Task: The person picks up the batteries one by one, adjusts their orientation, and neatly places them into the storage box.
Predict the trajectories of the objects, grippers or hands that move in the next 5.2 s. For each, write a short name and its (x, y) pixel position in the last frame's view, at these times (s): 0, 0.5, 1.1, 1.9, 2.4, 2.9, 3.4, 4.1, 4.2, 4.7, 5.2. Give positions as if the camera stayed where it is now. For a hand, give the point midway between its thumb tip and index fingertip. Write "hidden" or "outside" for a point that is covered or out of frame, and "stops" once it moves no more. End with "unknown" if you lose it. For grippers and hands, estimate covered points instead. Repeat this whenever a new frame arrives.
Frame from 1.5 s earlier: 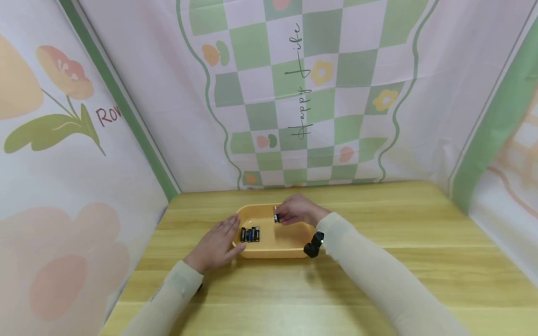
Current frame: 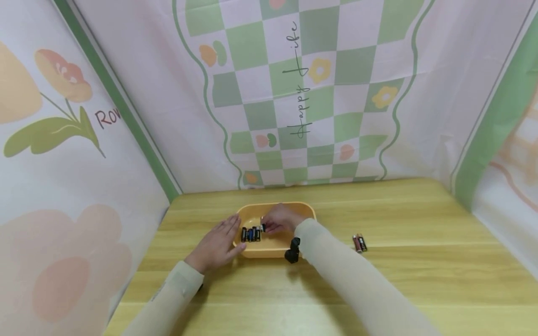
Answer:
right hand: (272, 223) (272, 226) (273, 229) (272, 230) (273, 231) (275, 230) (281, 230) (291, 221) (293, 220) (301, 218) (312, 218)

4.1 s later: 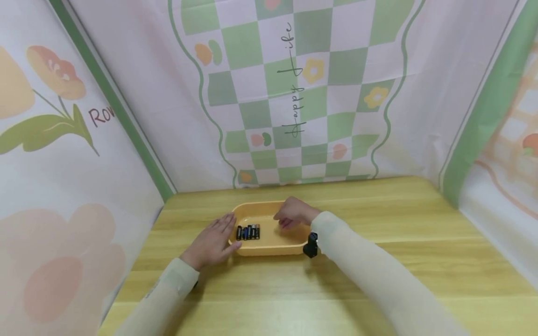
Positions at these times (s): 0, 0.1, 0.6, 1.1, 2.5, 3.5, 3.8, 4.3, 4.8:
right hand: (286, 219) (288, 218) (296, 216) (307, 216) (348, 221) (364, 230) (364, 234) stops

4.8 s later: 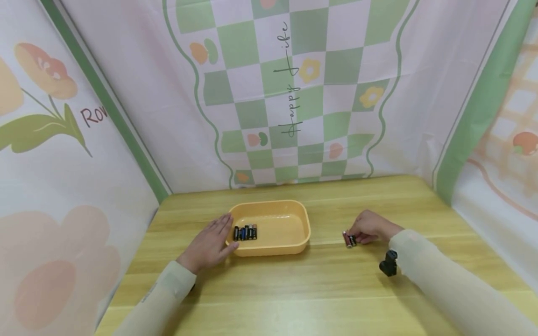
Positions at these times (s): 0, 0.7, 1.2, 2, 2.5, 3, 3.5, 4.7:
black battery with white label: (353, 240) (356, 239) (352, 231) (329, 217) (318, 213) (306, 211) (295, 209) (275, 214)
right hand: (360, 235) (364, 234) (361, 227) (338, 213) (328, 208) (315, 206) (304, 205) (285, 211)

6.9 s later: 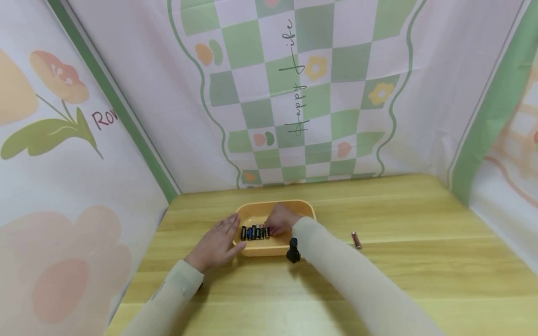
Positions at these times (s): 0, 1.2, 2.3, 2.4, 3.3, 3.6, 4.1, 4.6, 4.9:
right hand: (277, 228) (276, 228) (279, 228) (280, 228) (301, 218) (315, 217) (337, 216) (356, 223) (363, 230)

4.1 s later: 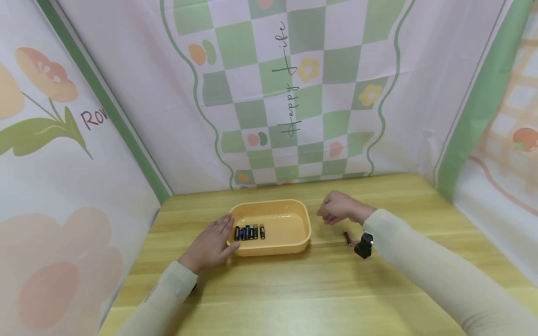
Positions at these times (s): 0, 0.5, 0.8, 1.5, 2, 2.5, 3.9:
red battery: (347, 238) (347, 238) (347, 238) (349, 240) (349, 240) (345, 233) (314, 208)
right hand: (329, 214) (348, 221) (355, 228) (357, 238) (356, 236) (353, 230) (323, 205)

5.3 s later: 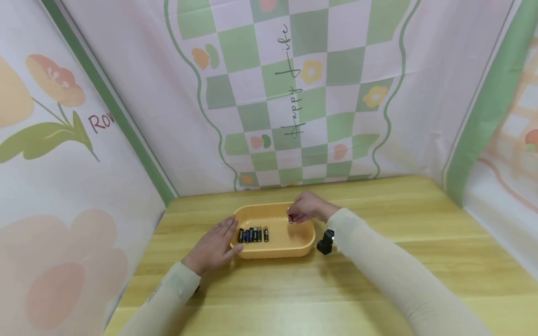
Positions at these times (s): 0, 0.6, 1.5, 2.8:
red battery: (290, 217) (282, 222) (274, 233) (267, 233)
right hand: (299, 214) (290, 220) (283, 230) (276, 231)

